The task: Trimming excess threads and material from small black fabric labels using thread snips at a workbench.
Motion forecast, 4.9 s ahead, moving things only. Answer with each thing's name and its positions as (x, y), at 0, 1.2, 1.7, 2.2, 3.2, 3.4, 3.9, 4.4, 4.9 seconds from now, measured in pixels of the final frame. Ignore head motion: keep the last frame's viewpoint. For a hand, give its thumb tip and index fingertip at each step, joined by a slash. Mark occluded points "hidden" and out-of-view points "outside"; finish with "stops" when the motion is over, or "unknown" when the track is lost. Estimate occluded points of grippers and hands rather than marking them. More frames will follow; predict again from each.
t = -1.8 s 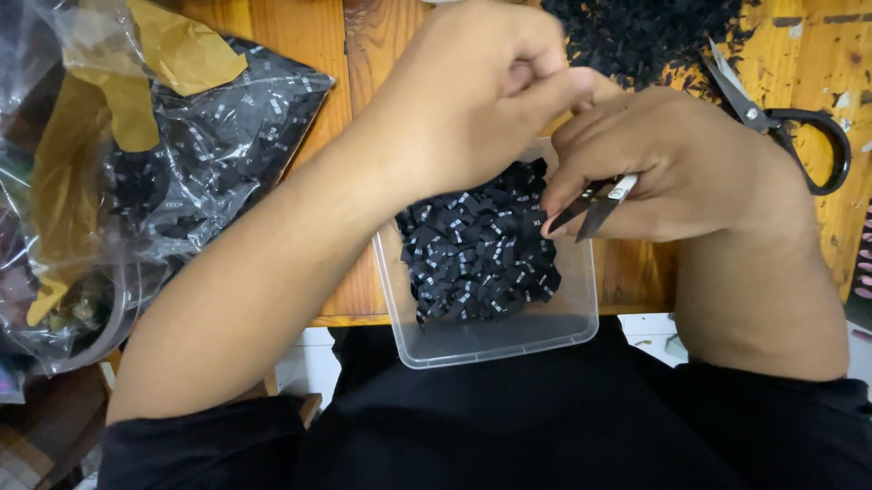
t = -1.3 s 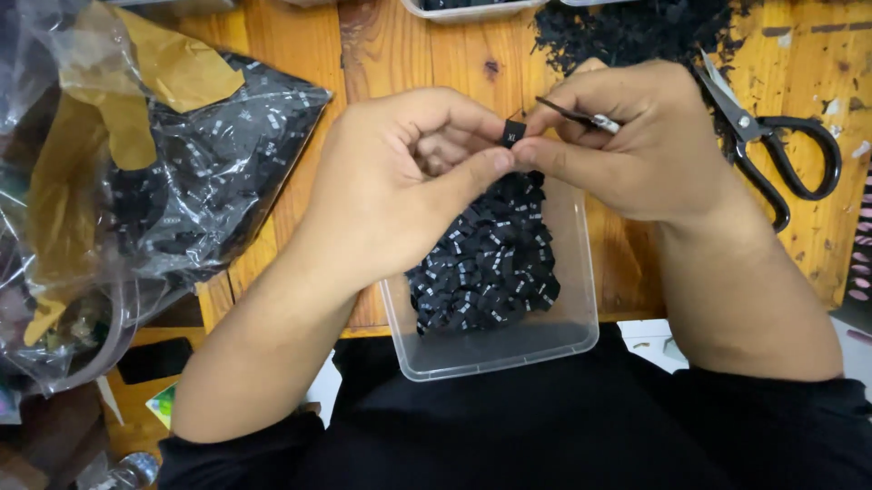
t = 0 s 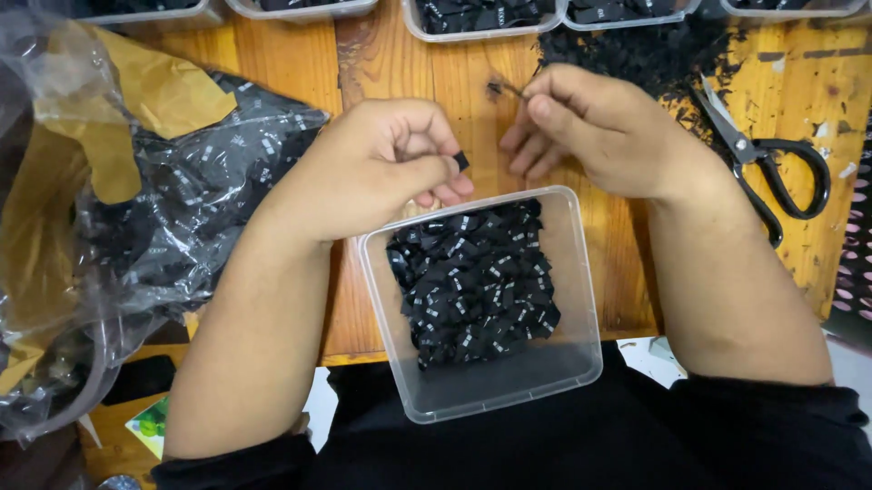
black and white thread snips: (518, 93) (509, 122) (508, 124) (542, 108) (573, 162) (564, 152) (555, 174) (548, 178) (546, 251)
clear plastic tub of black labels: (480, 302) (480, 302) (480, 302) (480, 302) (482, 305) (487, 304) (485, 303) (483, 307) (492, 318)
small black fabric label: (461, 161) (471, 117) (469, 118) (471, 133) hidden hidden hidden hidden hidden
left hand: (451, 164)/(458, 168) (476, 124)/(478, 129) (476, 129)/(478, 134) (472, 146)/(482, 95) (442, 185)/(454, 162) (427, 209)/(428, 206) (426, 303)/(430, 323) (448, 290)/(458, 304) (485, 283)/(487, 289)
right hand: (536, 107)/(519, 124) (506, 135)/(487, 107) (505, 138)/(483, 110) (505, 130)/(503, 108) (518, 205)/(526, 153) (518, 206)/(518, 131) (520, 200)/(507, 159) (518, 204)/(511, 167) (521, 301)/(517, 258)

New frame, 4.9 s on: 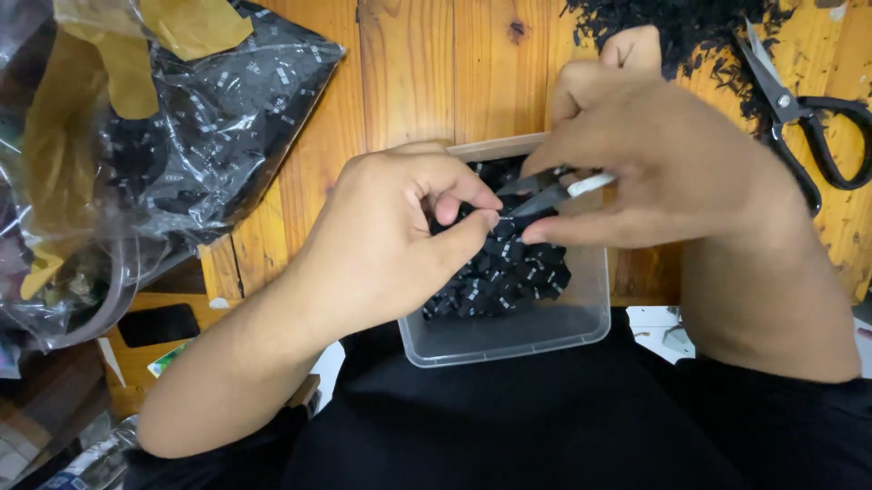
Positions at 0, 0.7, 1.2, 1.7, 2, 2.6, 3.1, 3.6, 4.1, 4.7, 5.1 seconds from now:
black and white thread snips: (559, 188) (557, 191) (575, 154) (575, 154) (570, 166) (581, 164) (593, 119) (588, 135) (550, 29) (506, 40) (494, 45)
small black fabric label: hidden hidden (488, 166) (491, 173) (507, 179) (505, 177) (492, 146) (511, 157) (445, 29) (461, 16) (463, 23)
left hand: (492, 215)/(494, 221) (507, 224)/(511, 194) (488, 184)/(479, 144) (483, 184)/(492, 167) (496, 189)/(501, 177) (492, 178)/(496, 187) (488, 162)/(492, 119) (508, 160)/(512, 144) (444, 36)/(438, 30) (454, 24)/(453, 22) (458, 29)/(457, 21)
right hand: (528, 239)/(528, 196) (537, 206)/(516, 200) (517, 170)/(546, 165) (521, 175)/(569, 168) (516, 189)/(536, 179) (515, 197)/(516, 173) (524, 137)/(521, 128) (518, 153)/(523, 143) (569, 44)/(544, 71) (516, 55)/(507, 80) (501, 64)/(503, 80)

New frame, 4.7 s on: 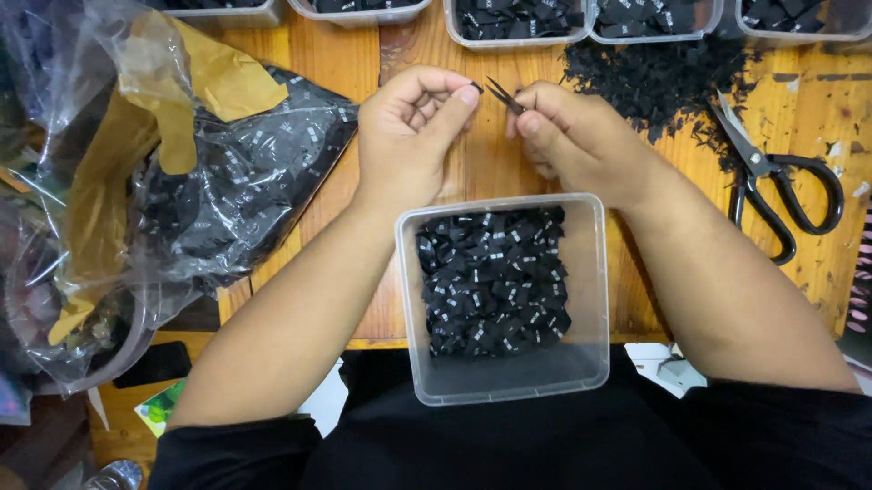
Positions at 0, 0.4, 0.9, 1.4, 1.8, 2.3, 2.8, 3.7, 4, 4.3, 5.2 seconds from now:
black and white thread snips: (515, 106) (504, 110) (506, 112) (506, 112) (504, 114) (511, 108) (505, 112) (560, 91) (605, 93) (623, 138) (593, 100)
small black fabric label: (477, 87) (478, 93) (480, 93) (482, 95) (482, 99) (483, 97) (484, 95) (506, 120) (529, 131) (541, 179) (415, 40)
left hand: (471, 94)/(470, 91) (474, 97)/(473, 91) (476, 100)/(474, 92) (477, 102)/(475, 93) (478, 105)/(477, 101) (479, 103)/(480, 97) (479, 102)/(483, 98) (492, 131)/(508, 109) (494, 145)/(516, 120) (468, 168)/(492, 177) (410, 57)/(415, 68)
right hand: (524, 119)/(515, 138) (511, 126)/(512, 138) (511, 127)/(513, 137) (511, 128)/(514, 139) (510, 127)/(508, 140) (520, 118)/(526, 147) (513, 124)/(520, 151) (521, 112)/(526, 110) (546, 107)/(559, 116) (552, 161)/(565, 166) (552, 121)/(542, 100)

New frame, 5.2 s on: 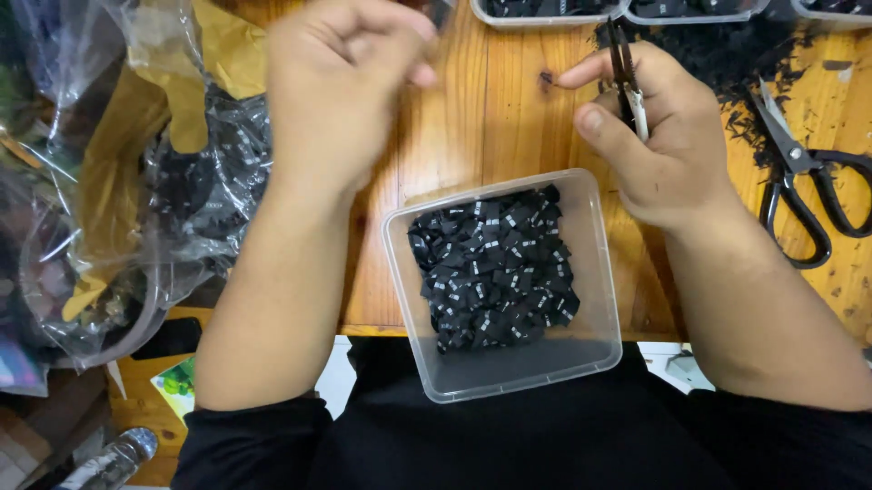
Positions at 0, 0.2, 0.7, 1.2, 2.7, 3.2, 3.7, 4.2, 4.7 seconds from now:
black and white thread snips: (627, 84) (616, 90) (609, 102) (617, 102) (637, 83) (627, 89) (628, 93) (617, 97) (617, 98)
clear plastic tub of black labels: (501, 284) (501, 284) (501, 284) (501, 284) (506, 197) (503, 200) stops
small black fabric label: (437, 14) (429, 23) (414, 38) hidden hidden hidden hidden hidden hidden
left hand: (431, 32)/(436, 45) outside/(383, 37) (407, 62)/(399, 64) (381, 1)/(364, 63) (438, 250)/(458, 266) (464, 223)/(476, 236) (458, 257)/(461, 284) (455, 205)/(466, 225) (460, 248)/(461, 276)
right hand: (581, 106)/(570, 83) (571, 111)/(563, 90) (559, 124)/(556, 111) (565, 125)/(560, 114) (594, 97)/(590, 93) (589, 99)/(584, 99) (588, 104)/(578, 99) stops

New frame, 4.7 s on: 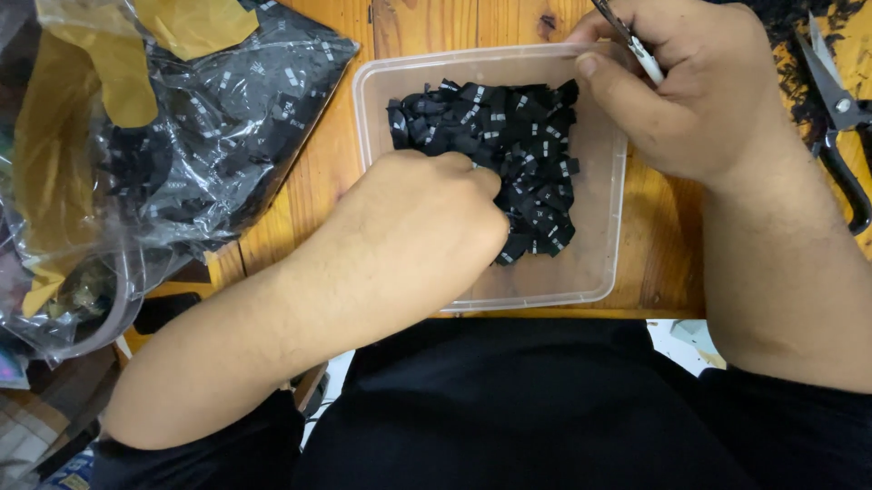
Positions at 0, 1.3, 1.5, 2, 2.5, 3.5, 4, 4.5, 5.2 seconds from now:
black and white thread snips: (631, 39) (594, 193) (587, 177) (617, 166) (650, 123) (612, 68) (666, 11) (702, 4) (622, 87)
clear plastic tub of black labels: (490, 177) (496, 195) (496, 195) (496, 195) (496, 195) (496, 195) (495, 203) (490, 191) (490, 187)
small black fabric label: hidden hidden hidden hidden (578, 140) (561, 106) hidden hidden hidden
left hand: (447, 225)/(449, 256) (518, 194)/(519, 207) (526, 174)/(522, 189) (524, 103)/(523, 117) (539, 31)/(605, 10) (499, 84)/(522, 71) (519, 132)/(567, 27) (541, 107)/(537, 112) (553, 121)/(533, 106)
right hand: (590, 51)/(577, 43) (554, 211)/(552, 205) (541, 250)/(536, 180) (544, 191)/(559, 174) (560, 155)/(585, 134) (573, 115)/(583, 64) (600, 49)/outside (632, 26)/outside (555, 150)/(551, 64)

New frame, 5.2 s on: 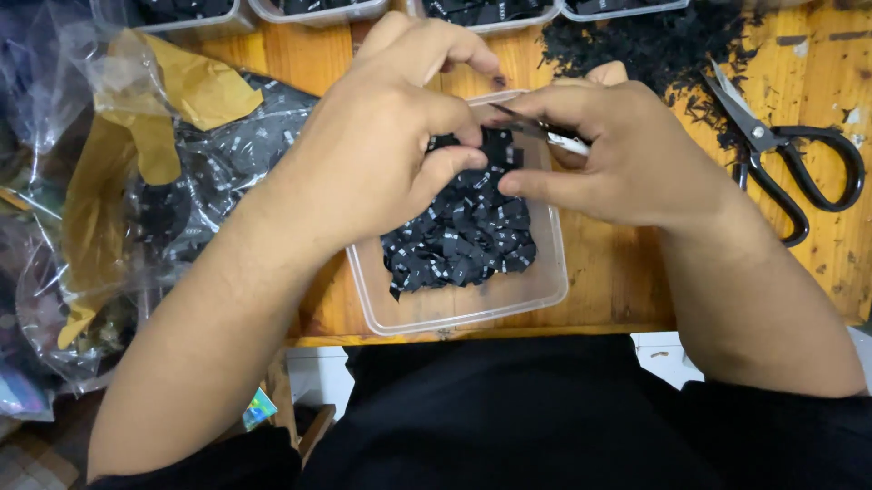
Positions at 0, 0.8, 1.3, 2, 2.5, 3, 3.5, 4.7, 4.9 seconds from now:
black and white thread snips: (548, 131) (564, 137) (586, 123) (556, 115) (561, 108) (568, 118) (554, 165) (543, 172) (544, 168)
small black fabric label: hidden (500, 159) (525, 156) hidden hidden hidden hidden hidden hidden
small black fabric label: hidden hidden hidden hidden hidden (531, 214) (504, 183) hidden hidden
left hand: (493, 160)/(475, 149) (492, 157)/(491, 155) (505, 73)/(537, 46) (461, 198)/(454, 211) (498, 228)/(506, 228) (516, 210)/(523, 209) (490, 189)/(494, 189) (364, 225)/(375, 249) (375, 250)/(386, 271)
right hand: (501, 183)/(490, 116) (496, 169)/(502, 153) (525, 161)/(536, 154) (497, 137)/(535, 142) (508, 123)/(524, 124) (509, 160)/(507, 135) (507, 188)/(517, 182) (522, 186)/(506, 162) (530, 181)/(509, 159)

